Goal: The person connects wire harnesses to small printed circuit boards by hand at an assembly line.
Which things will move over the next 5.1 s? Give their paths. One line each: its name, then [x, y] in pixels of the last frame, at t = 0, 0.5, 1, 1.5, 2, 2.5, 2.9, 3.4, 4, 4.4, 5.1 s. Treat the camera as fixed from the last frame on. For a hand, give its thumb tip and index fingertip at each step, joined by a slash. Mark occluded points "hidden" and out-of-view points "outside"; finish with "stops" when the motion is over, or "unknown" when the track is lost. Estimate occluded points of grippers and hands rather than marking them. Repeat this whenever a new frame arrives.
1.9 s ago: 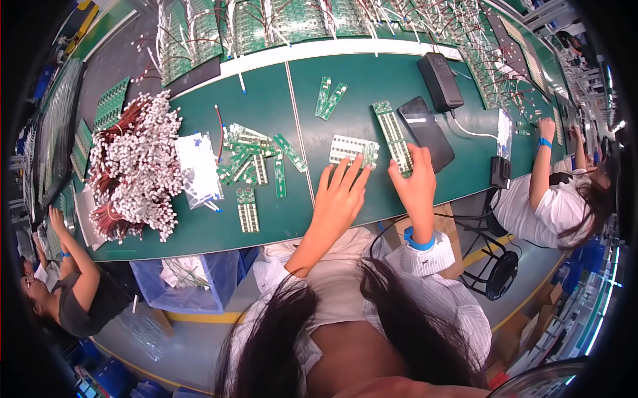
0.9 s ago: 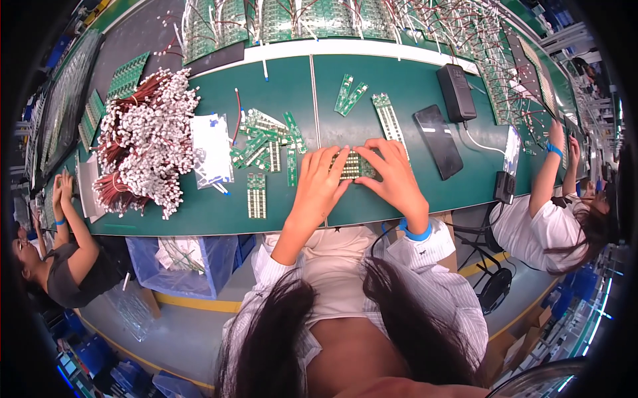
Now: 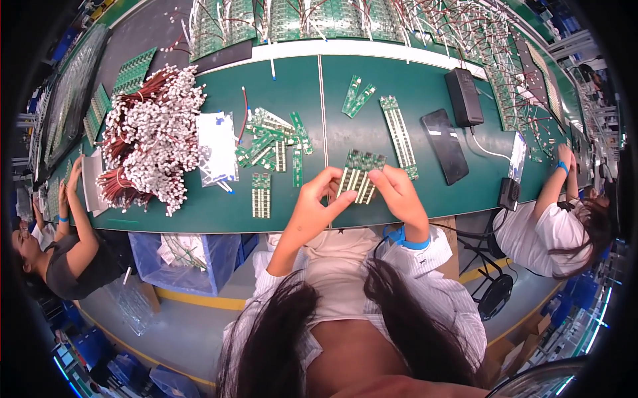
small green multi-strip circuit board panel: [360, 177] [347, 194] [341, 202] [326, 210] [332, 195] [342, 208] [341, 208] [338, 177] [330, 169] stops
single circuit board strip with pale components: hidden hidden hidden [356, 193] [321, 118] stops
left hand: [358, 196]/[350, 174] [347, 186]/[347, 202] [340, 195]/[336, 213] [325, 201]/[338, 209] [318, 176]/[328, 201] [339, 187]/[336, 195] [339, 192]/[341, 189] [330, 185]/[332, 169] [327, 178]/[322, 168] [326, 175]/[323, 165] [324, 172]/[324, 165]
right hand: [369, 176]/[363, 181] [361, 172]/[346, 191] [357, 173]/[332, 191] [359, 168]/[355, 211] [339, 187]/[349, 197] [342, 180]/[349, 189] [343, 189]/[343, 194] [343, 179]/[338, 167] [336, 177]/[335, 164] [334, 176]/[335, 162] [340, 169]/[338, 162]

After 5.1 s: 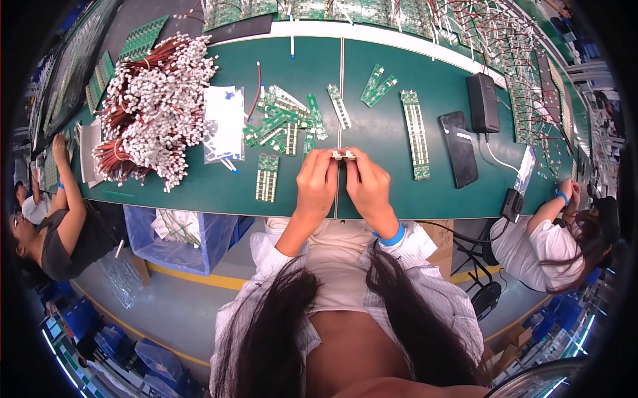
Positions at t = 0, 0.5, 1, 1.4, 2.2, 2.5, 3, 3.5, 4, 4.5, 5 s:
small green multi-strip circuit board panel: [343, 155] [340, 155] [332, 154] [294, 73] [285, 71] stops
pair of narrow green circuit boards: [378, 87] [378, 87] [378, 87] [379, 77] [368, 91] [375, 104] [374, 99] [377, 96] [385, 101] [369, 92] [387, 111]
left hand: [333, 159]/[335, 152] [329, 158]/[331, 153] [331, 165]/[322, 164] [295, 80]/[286, 77] [370, 85]/[386, 91] [379, 101]/[391, 111] [377, 108]/[384, 109] [370, 102]/[379, 103] [384, 115]/[391, 124] [369, 99]/[375, 116] [380, 122]/[376, 125]
right hand: [350, 158]/[350, 150] [348, 160]/[350, 149] [384, 121]/[389, 94] [362, 99]/[365, 79] [383, 99]/[386, 84] [377, 100]/[388, 110] [382, 97]/[392, 103] [393, 88]/[404, 92] [388, 94]/[394, 96] [395, 97]/[401, 101] [400, 85]/[401, 92]

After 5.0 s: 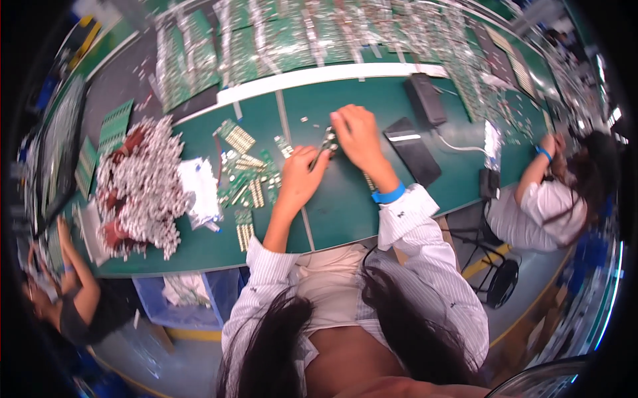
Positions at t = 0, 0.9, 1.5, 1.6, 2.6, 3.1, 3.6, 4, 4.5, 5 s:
pair of narrow green circuit boards: [327, 145] [315, 153] [318, 158] stops
large green circuit panel with wire harnesses: hidden hidden hidden hidden [339, 22] [350, 16] [386, 15] [385, 32] [393, 65] [283, 160]
left hand: [328, 155]/[327, 158] [315, 156]/[314, 145] [291, 127]/[292, 122] [303, 134]/[304, 128] [295, 139]/[300, 134] [298, 141]/[303, 136] [302, 138]/[306, 134] [300, 133]/[305, 130] [302, 145]/[311, 135] [244, 179]/[265, 153]
right hand: [336, 116]/[340, 121] [320, 138]/[324, 137] [326, 137]/[328, 132] [329, 132]/[330, 127] [365, 46]/[369, 44] [369, 27]/[368, 35] [432, 18]/[422, 29] [436, 45]/[430, 52] [465, 96]/[456, 99] [356, 173]/[343, 178]

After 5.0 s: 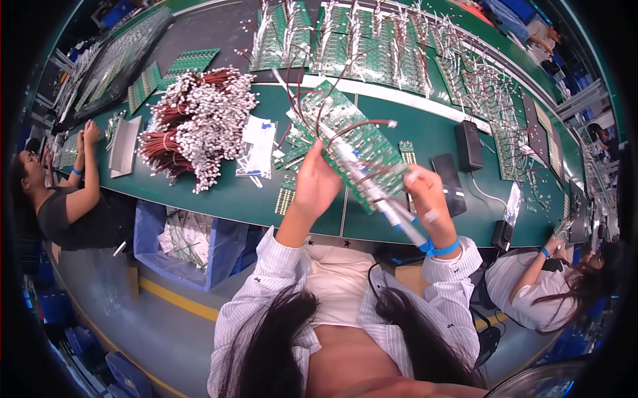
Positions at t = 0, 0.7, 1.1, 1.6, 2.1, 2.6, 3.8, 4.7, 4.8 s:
large green circuit panel with wire harnesses: [354, 144] [343, 152] [348, 147] [345, 165] [347, 164] [352, 168] [425, 149] [360, 166] [351, 178]
left hand: [321, 143]/[344, 131] [269, 157]/[323, 142] [316, 185]/[320, 159] [318, 190]/[304, 169] [314, 186]/[309, 183] [315, 195]/[310, 184] [361, 192]/[353, 175] [336, 185]/[332, 173] [332, 179]/[329, 162]
right hand: [410, 174]/[396, 176] [404, 144]/[393, 126] [401, 166]/[393, 143] [379, 181]/[380, 167] [377, 179]/[375, 176] [382, 186]/[381, 181] [445, 176]/[440, 161] [367, 190]/[366, 182] [367, 187]/[366, 175]

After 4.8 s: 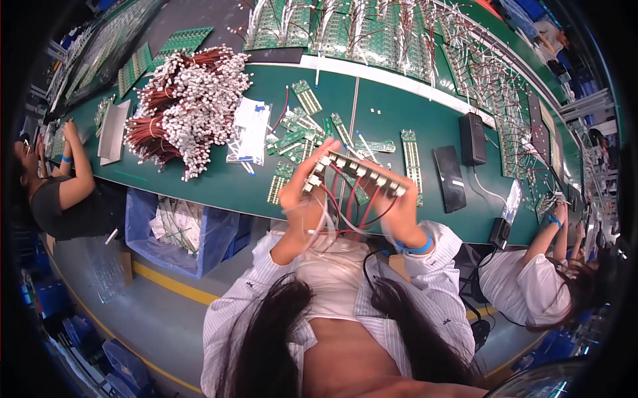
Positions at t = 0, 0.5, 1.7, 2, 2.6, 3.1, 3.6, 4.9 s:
large green circuit panel with wire harnesses: [349, 169] [306, 156] [381, 123] [376, 141] [302, 172] [329, 181] [327, 181] [322, 186]
small wired circuit board section: hidden [407, 98] [359, 106] stops
narrow wired circuit board section: hidden hidden hidden hidden [446, 103] [430, 113] stops
left hand: [329, 170]/[326, 151] [310, 159]/[315, 144] [370, 151]/[372, 132] [360, 152]/[371, 127] [314, 177]/[313, 163] [332, 186]/[326, 175] [323, 186]/[322, 168] unknown
right hand: [367, 180]/[366, 166] [409, 102]/[409, 98] [386, 146]/[379, 121] [378, 151]/[377, 135] [438, 115]/[438, 108] [442, 123]/[449, 116] [475, 136]/[474, 131] [538, 167]/[533, 162]

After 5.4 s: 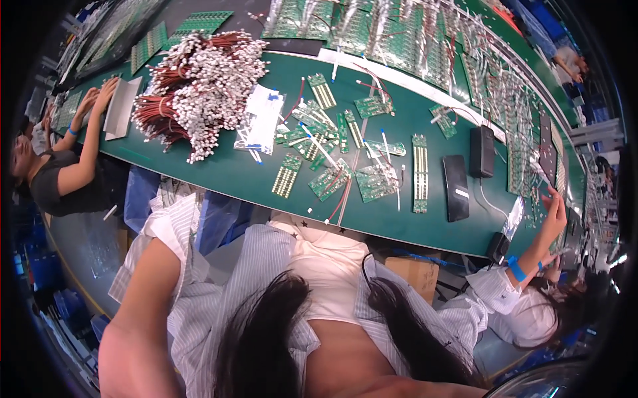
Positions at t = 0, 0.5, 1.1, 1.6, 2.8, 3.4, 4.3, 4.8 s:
wide wired circuit board section: [377, 182] [377, 182] [377, 182] [377, 182] [377, 182] [379, 185] [358, 194] [361, 191]
right hand: [558, 196]/[552, 189] [551, 185]/[546, 175] [567, 180]/[565, 167] [562, 220]/[562, 211] [479, 188]/[469, 185] [383, 205]/[400, 169] [399, 213]/[394, 183] [384, 181]/[374, 180]

